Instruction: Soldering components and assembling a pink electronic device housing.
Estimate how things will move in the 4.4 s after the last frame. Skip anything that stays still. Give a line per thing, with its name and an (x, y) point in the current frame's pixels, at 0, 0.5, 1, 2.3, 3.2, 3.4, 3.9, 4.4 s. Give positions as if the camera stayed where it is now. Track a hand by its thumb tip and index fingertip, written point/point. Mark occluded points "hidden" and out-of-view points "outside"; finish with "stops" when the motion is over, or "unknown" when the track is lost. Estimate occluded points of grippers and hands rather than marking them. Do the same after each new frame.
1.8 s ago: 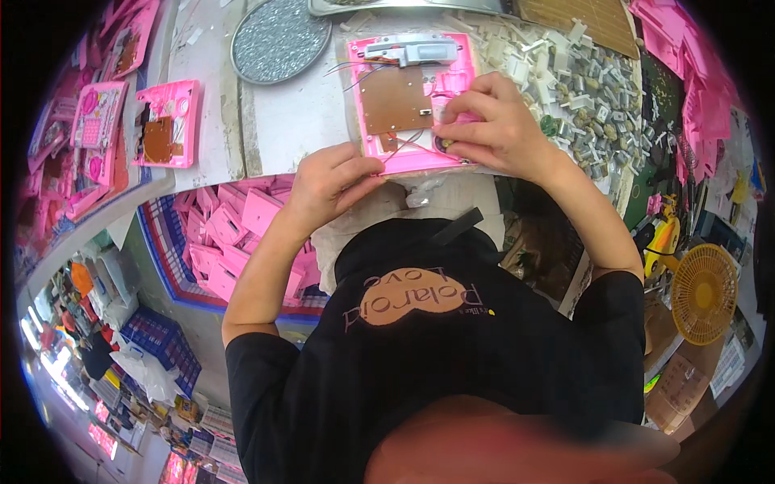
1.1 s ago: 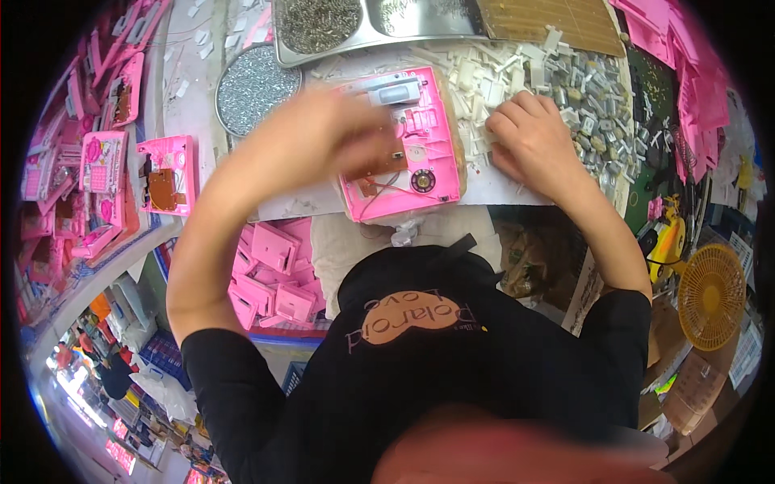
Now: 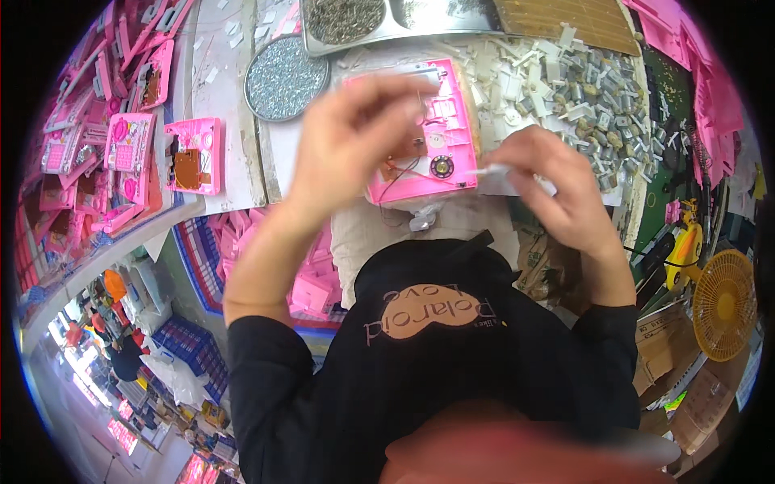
white plastic latch: (494, 173) (445, 172) (530, 203) (452, 139) stops
small silver motor: hidden hidden hidden hidden hidden hidden (546, 142) (576, 196)
left hand: (412, 110)/(421, 85) (416, 163)/(420, 164) (450, 136)/(457, 118) (428, 118)/(424, 113) (418, 124)/(421, 110) (426, 124)/(425, 102) (537, 160)/(540, 138) outside
right hand: (517, 174)/(497, 157) (484, 182)/(456, 161) (540, 221)/(519, 180) (480, 146)/(462, 127) (585, 78)/(587, 59) (581, 65)/(582, 57) (567, 150)/(563, 138) (593, 194)/(591, 175)

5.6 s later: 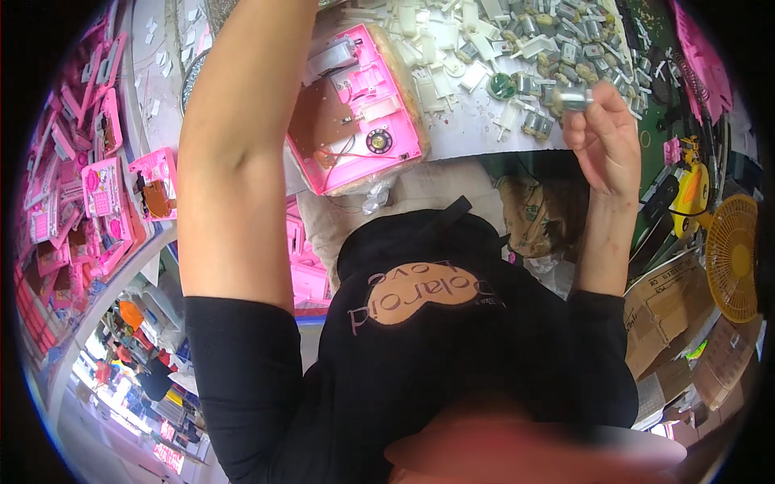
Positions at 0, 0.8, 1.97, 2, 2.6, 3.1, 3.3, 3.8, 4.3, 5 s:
small silver motor: (574, 98) (512, 78) (426, 161) (427, 166) (405, 160) (398, 142) (405, 95) (411, 47) (394, 80) (382, 72)
left hand: outside (408, 175)/(410, 161) (401, 178)/(391, 169) (400, 179)/(389, 170) (380, 168)/(368, 161) (383, 162)/(361, 154) (309, 107)/(282, 97) (365, 111)/(356, 96) (358, 145)/(359, 133) (327, 122)/(317, 121)
right hand: (594, 107)/(588, 103) (529, 89)/(504, 59) (424, 177)/(411, 150) (424, 178)/(409, 152) (408, 172)/(396, 143) (412, 151)/(393, 134) (416, 105)/(403, 84) (423, 61)/(408, 38) (402, 91)/(391, 66) (395, 77)/(382, 63)

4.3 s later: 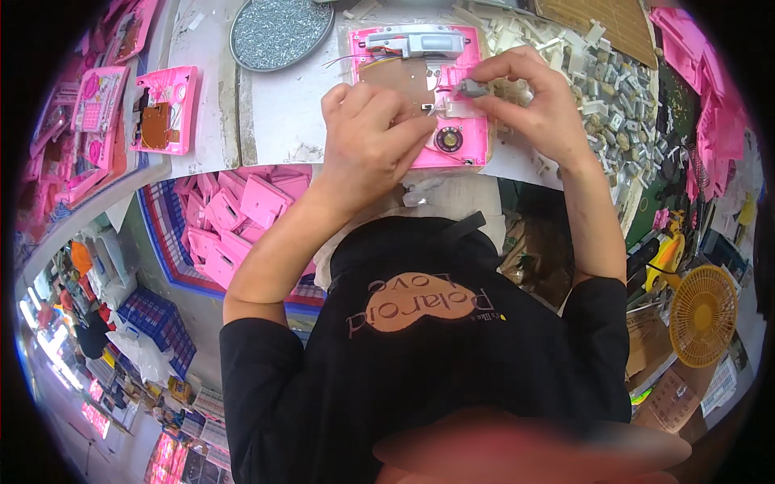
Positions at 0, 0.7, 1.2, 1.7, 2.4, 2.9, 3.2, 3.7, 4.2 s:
black soldering iron: hidden hidden hidden hidden hidden (699, 192) (698, 220) (702, 249) (573, 156)
left hand: (421, 136)/(431, 124) (395, 101)/(387, 96) (402, 109)/(394, 104) (351, 102)/(343, 84) (440, 70)/(449, 54) (440, 68)/(441, 59) (457, 71)/(456, 65) (448, 77)/(450, 68) (450, 78)/(451, 69)
right hand: (481, 101)/(479, 75) (478, 86)/(473, 69) (423, 79)/(400, 61) (400, 67)/(384, 53) (460, 75)/(464, 63) (644, 175)/(649, 173) (706, 234)/(700, 228) (707, 264)/(700, 249) (562, 166)/(570, 139)

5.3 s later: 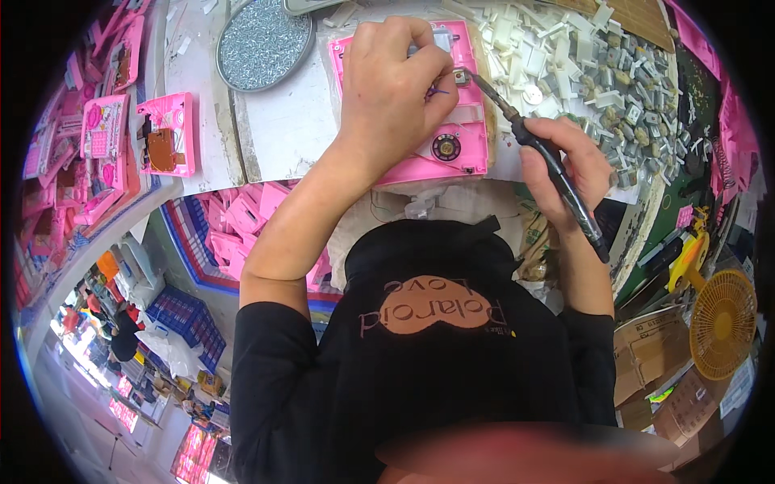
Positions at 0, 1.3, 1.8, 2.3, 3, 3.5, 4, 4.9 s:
black soldering iron: (547, 157) (568, 169) (565, 159) (560, 170) (548, 170) (560, 164) (569, 162) (571, 147)
left hand: (445, 76)/(442, 72) (445, 77)/(443, 67) (413, 91)/(417, 77) (448, 88)/(445, 82) (451, 89)/(448, 83) (451, 89)/(448, 84) (449, 89)/(446, 85) (359, 82)/(348, 76)
right hand: (519, 147)/(533, 119) (546, 157)/(560, 131) (546, 147)/(561, 120) (534, 158)/(550, 132) (521, 156)/(531, 132) (537, 156)/(546, 129) (546, 154)/(559, 126) (556, 140)/(572, 111)

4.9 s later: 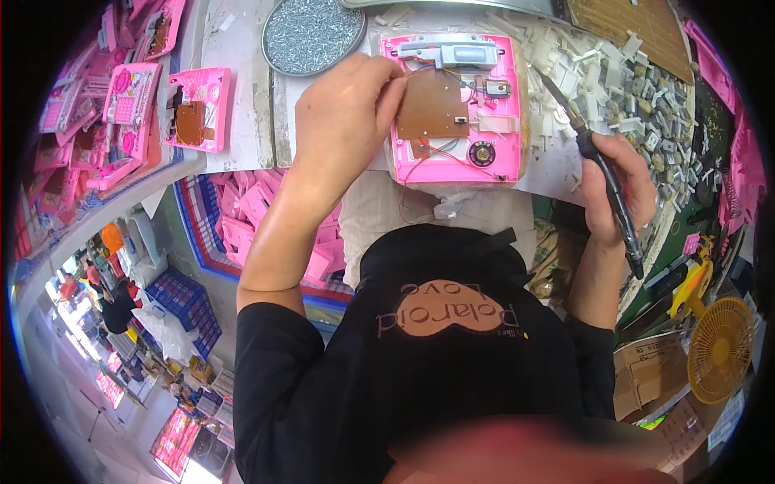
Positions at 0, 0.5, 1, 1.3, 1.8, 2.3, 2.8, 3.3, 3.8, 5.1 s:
black soldering iron: (599, 163) (545, 73) (529, 76) (528, 107) (567, 137) (540, 153) (539, 152) (549, 154) (554, 148) (559, 155)
left hand: (406, 82)/(396, 74) (456, 69)/(452, 61) (457, 73)/(449, 64) (455, 81)/(439, 80) (446, 78)/(432, 80) (447, 78)/(433, 79) (447, 76)/(433, 79) (449, 76)/(433, 79) (448, 74)/(434, 78) (444, 71)/(432, 72)
right hand: (582, 158)/(599, 133) (489, 73)/(502, 16) (479, 70)/(492, 13) (489, 104)/(507, 51) (541, 128)/(554, 96) (519, 142)/(520, 120) (516, 140)/(517, 119) (529, 148)/(526, 125) (530, 135)/(523, 113) (541, 145)/(538, 120)

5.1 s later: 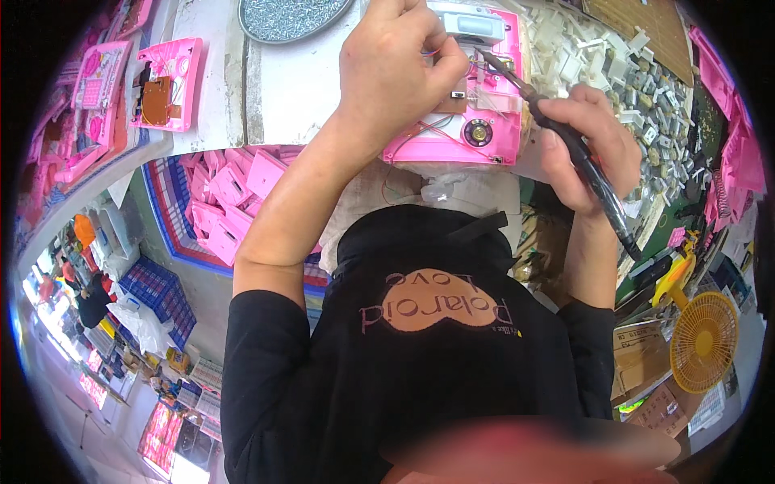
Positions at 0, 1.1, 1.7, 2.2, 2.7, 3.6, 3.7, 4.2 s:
black soldering iron: (567, 140) (611, 146) (559, 98) (547, 109) (593, 183) (580, 175) (580, 174) (595, 181)
left hand: (443, 42)/(430, 42) (483, 108)/(498, 93) (483, 87)/(479, 79) (485, 87)/(482, 78) (479, 112)/(471, 102) stops
right hand: (546, 128)/(547, 102) (590, 140)/(610, 112) (506, 85)/(536, 37) (512, 95)/(535, 52) (589, 195)/(586, 162) (562, 173)/(551, 148) (563, 172)/(552, 147) (588, 187)/(583, 155)

